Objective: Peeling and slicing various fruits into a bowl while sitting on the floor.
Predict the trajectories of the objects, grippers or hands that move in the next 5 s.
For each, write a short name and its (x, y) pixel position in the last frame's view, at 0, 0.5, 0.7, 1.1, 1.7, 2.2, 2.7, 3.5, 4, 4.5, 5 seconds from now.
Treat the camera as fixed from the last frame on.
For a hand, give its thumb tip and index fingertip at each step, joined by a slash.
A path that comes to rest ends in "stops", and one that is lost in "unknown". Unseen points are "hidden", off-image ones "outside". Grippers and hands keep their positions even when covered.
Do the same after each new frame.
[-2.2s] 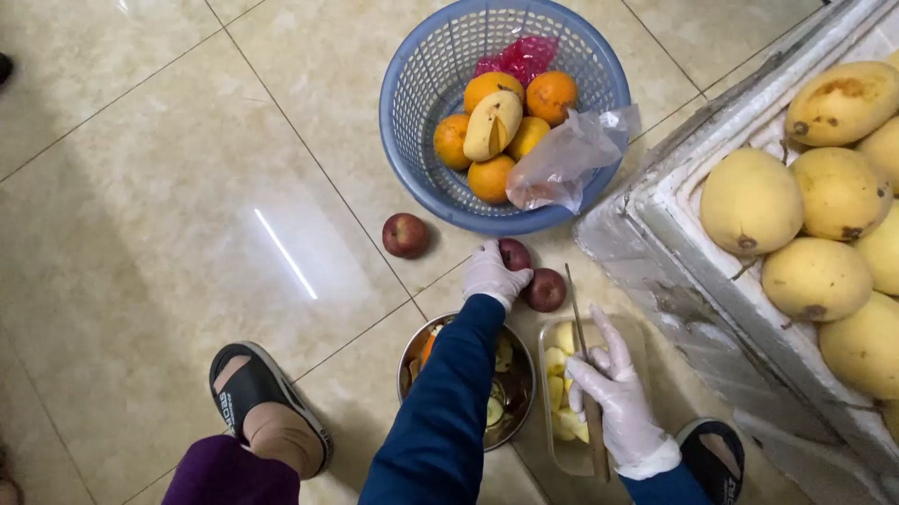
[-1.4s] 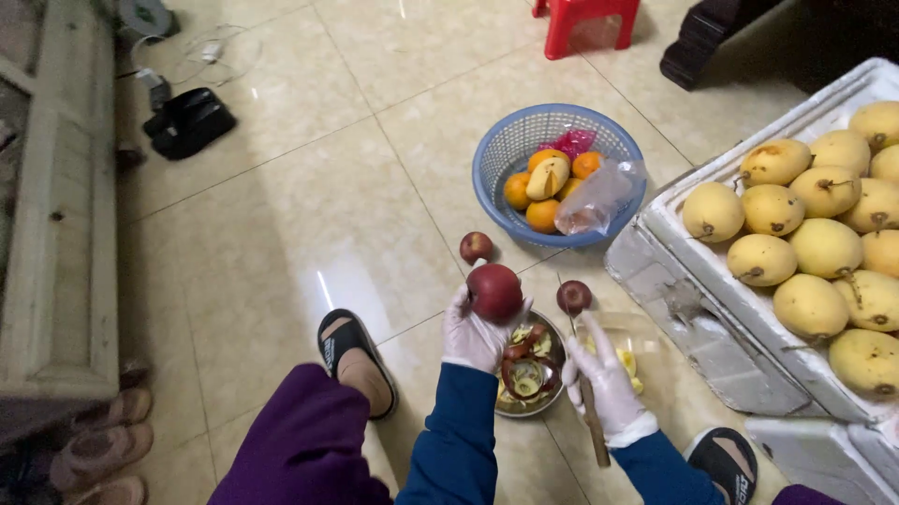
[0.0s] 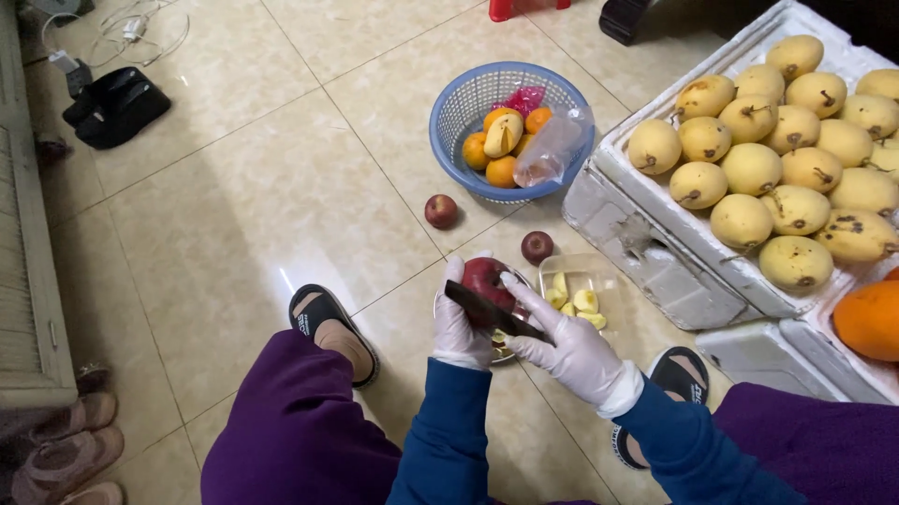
red apple: (486, 288) (494, 293) (495, 294) (493, 294) (514, 287) (523, 280) (519, 278) (461, 281) (464, 286) (468, 292) (471, 301)
knife with wooden handle: (508, 318) (506, 316) (508, 311) (520, 286) (520, 298) (535, 289) (536, 283) (522, 315) (492, 292) (495, 285) (504, 291)
left hand: (462, 254)/(472, 271) (465, 258)/(478, 272) (469, 264)/(479, 269) (473, 282)/(470, 266) (502, 268)/(505, 253) (530, 306)/(488, 235) (515, 292)/(495, 249) (424, 278)/(451, 263) (434, 267)/(456, 258) (430, 269)/(465, 268) (439, 266)/(468, 270)
right hand: (499, 344)/(497, 278) (488, 338)/(504, 273) (492, 330)/(503, 262) (499, 308)/(506, 255) (508, 328)/(521, 255) (523, 318)/(533, 256) (517, 310)/(530, 246) (514, 288)/(510, 263) (473, 319)/(474, 261) (496, 312)/(488, 270) (502, 308)/(500, 273)

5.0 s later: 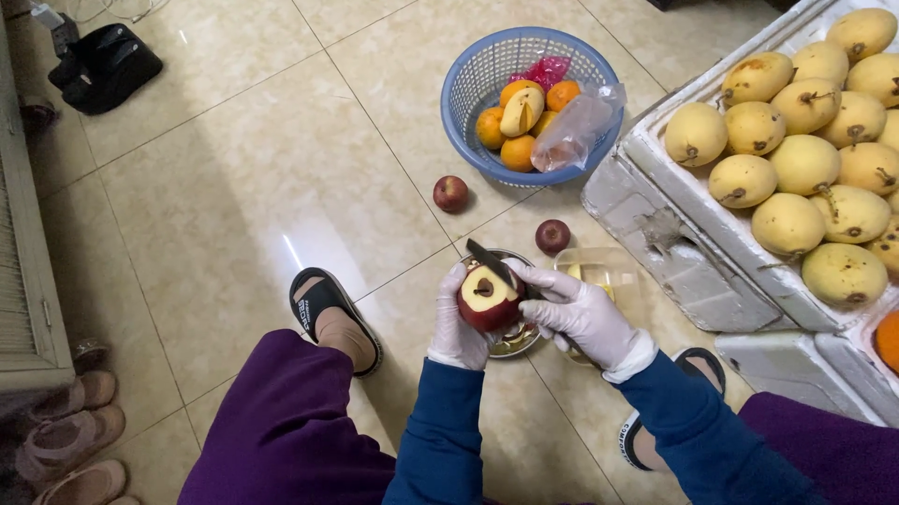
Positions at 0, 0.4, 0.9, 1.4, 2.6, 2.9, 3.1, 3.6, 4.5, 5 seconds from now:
red apple: (489, 297) (490, 287) (481, 289) (482, 292) (467, 299) (468, 298) (466, 296) (469, 294) (474, 302) (474, 309)
knife with wooden handle: (527, 290) (550, 312) (517, 309) (514, 297) (547, 336) (500, 316) (497, 309) (528, 316) (503, 299) (514, 307)
left hand: (456, 258)/(487, 263) (446, 260)/(491, 261) (439, 257)/(477, 261) (440, 266)/(475, 259) (428, 278)/(470, 274) (431, 276)/(458, 274) (428, 276)/(456, 268) (425, 275)/(461, 261) (441, 266)/(470, 273) (445, 260)/(473, 267)
right hand: (525, 310)/(523, 269) (535, 293)/(520, 268) (511, 326)/(508, 263) (512, 324)/(506, 275) (517, 305)/(512, 271) (492, 333)/(487, 281) (493, 330)/(486, 285) (522, 289)/(506, 266) (484, 327)/(490, 279) (508, 323)/(502, 281)

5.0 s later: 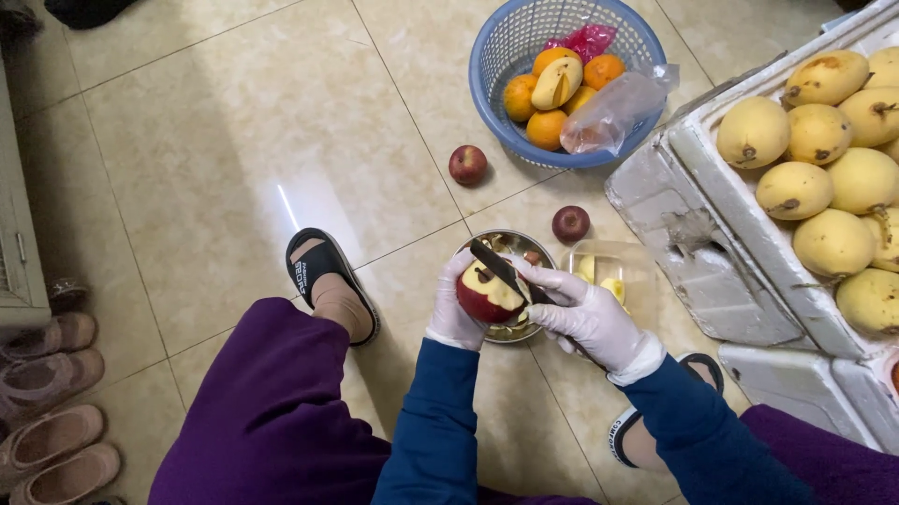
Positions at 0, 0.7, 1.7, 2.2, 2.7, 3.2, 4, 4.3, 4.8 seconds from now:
red apple: (490, 290) (500, 287) (509, 287) (509, 295) (510, 288) (505, 301) (512, 285) (513, 290) (504, 299)
knife with wooden handle: (534, 292) (533, 286) (545, 283) (556, 295) (551, 290) (553, 309) (545, 287) (549, 287) (549, 300)
left hand: (463, 234)/(492, 244) (465, 229)/(500, 238) (488, 245)/(522, 241) (477, 239)/(534, 249) (490, 237)/(518, 246) (483, 242)/(524, 258) (492, 246)/(517, 240) (492, 251)/(517, 239) (494, 256)/(524, 249)
right hand: (526, 310)/(523, 263) (530, 318)/(530, 263) (540, 313)/(544, 264) (547, 317)/(545, 265) (552, 323)/(542, 271) (544, 330)/(535, 269) (537, 305)/(540, 259) (539, 313)/(543, 258) (541, 316)/(539, 272)

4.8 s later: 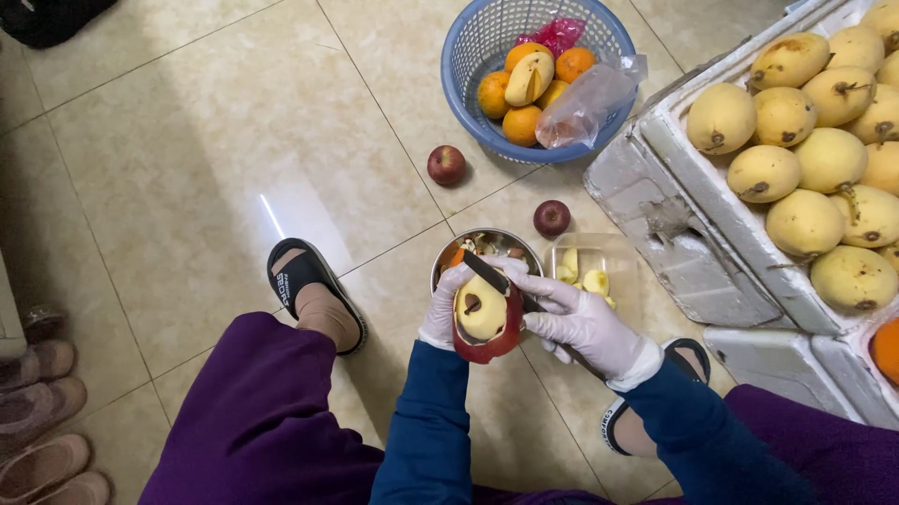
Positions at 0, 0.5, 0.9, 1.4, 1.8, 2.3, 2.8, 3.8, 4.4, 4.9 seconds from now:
red apple: (485, 304) (498, 279) (487, 286) (480, 300) (480, 309) (485, 288) (480, 297) (497, 280) (488, 292) (485, 297)
left hand: (471, 262)/(501, 253) (465, 237)/(488, 250) (463, 253)/(493, 249) (460, 251)/(501, 259) (457, 254)/(500, 265) (454, 242)/(500, 245) (448, 246)/(494, 252) (479, 256)/(490, 258) stops
right hand: (521, 319)/(517, 275) (505, 315)/(521, 237) (521, 323)/(523, 274) (523, 326)/(521, 280) (527, 331)/(523, 287) (506, 331)/(504, 268) (510, 324)/(509, 269) (505, 321)/(513, 257) (519, 315)/(520, 265) (515, 314)/(517, 266)

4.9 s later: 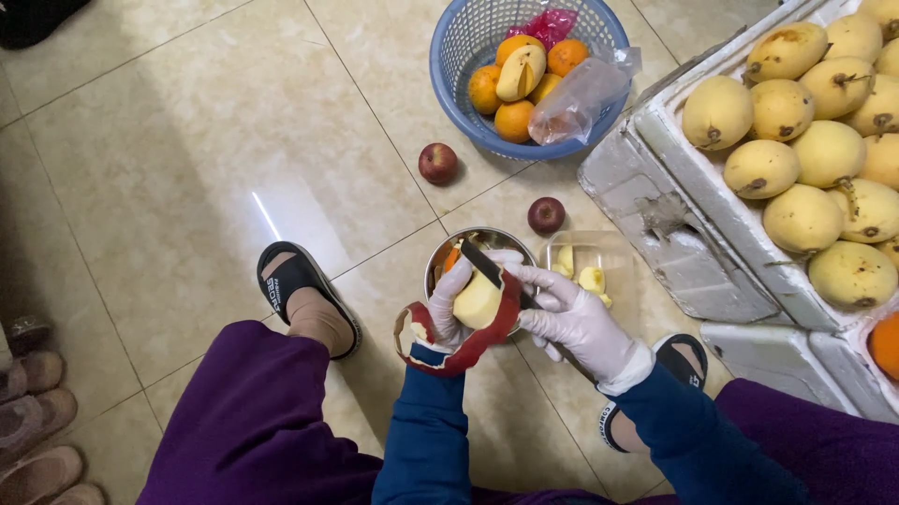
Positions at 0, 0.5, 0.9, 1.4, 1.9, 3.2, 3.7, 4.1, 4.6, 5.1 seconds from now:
red apple: (482, 297) (490, 277) (489, 285) (482, 291) (492, 277) (494, 273) (492, 278) (495, 271) (492, 277) (497, 270)
knife with wooden handle: (521, 296) (523, 289) (524, 292) (524, 301) (520, 290) (530, 278) (538, 289) (524, 286) (529, 289) (526, 281)
left hand: (474, 257)/(492, 254) (455, 248)/(494, 238) (472, 255)/(505, 246) (465, 279)/(489, 254) (481, 276)/(496, 233) (506, 286)/(494, 235) (494, 302)/(487, 240) (504, 291)/(498, 235) (502, 304)/(496, 234) (503, 287)/(496, 232)

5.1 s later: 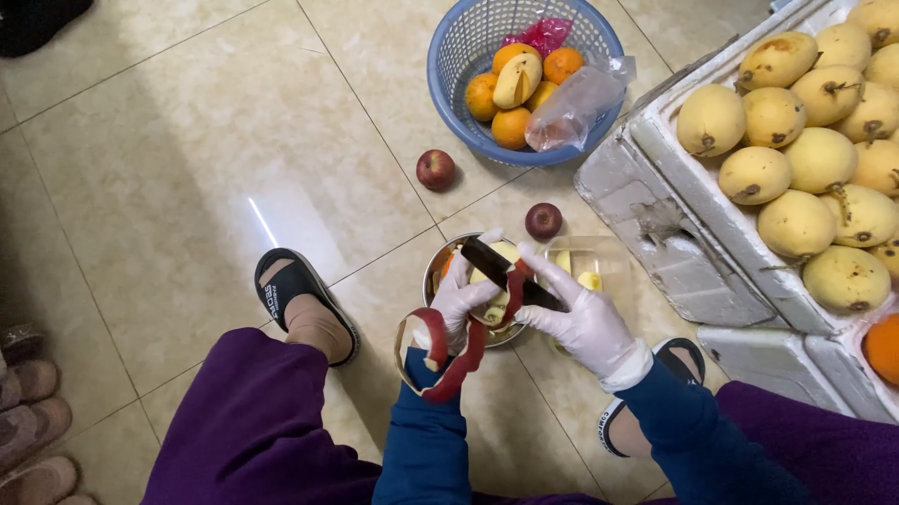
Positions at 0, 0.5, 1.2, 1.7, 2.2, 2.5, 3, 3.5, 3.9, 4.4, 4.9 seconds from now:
red apple: (493, 272) (492, 281) (492, 276) (494, 278) (497, 275) (501, 272) (522, 265) (544, 347) (518, 340) (505, 291) (512, 336)
knife with wooden handle: (523, 283) (529, 279) (535, 283) (533, 277) (532, 272) (544, 288) (565, 277) (531, 255) (533, 256) (541, 365) (545, 398)
left hand: (500, 289)/(492, 234) (497, 294)/(480, 243) (492, 302)/(479, 238) (492, 310)/(482, 241) (506, 293)/(486, 239) (504, 293)/(490, 237) (512, 271)/(517, 230) (545, 323)/(546, 326) (517, 336)/(525, 314) (473, 266)/(499, 264) (469, 294)/(512, 308)
right hand: (503, 317)/(518, 250) (512, 301)/(519, 250) (520, 295)/(522, 252) (522, 293)/(522, 253) (525, 289)/(526, 243) (535, 292)/(529, 247) (556, 271)/(548, 241) (509, 271)/(509, 242) (521, 273)/(526, 229) (525, 414)/(532, 308) (527, 441)/(530, 348)

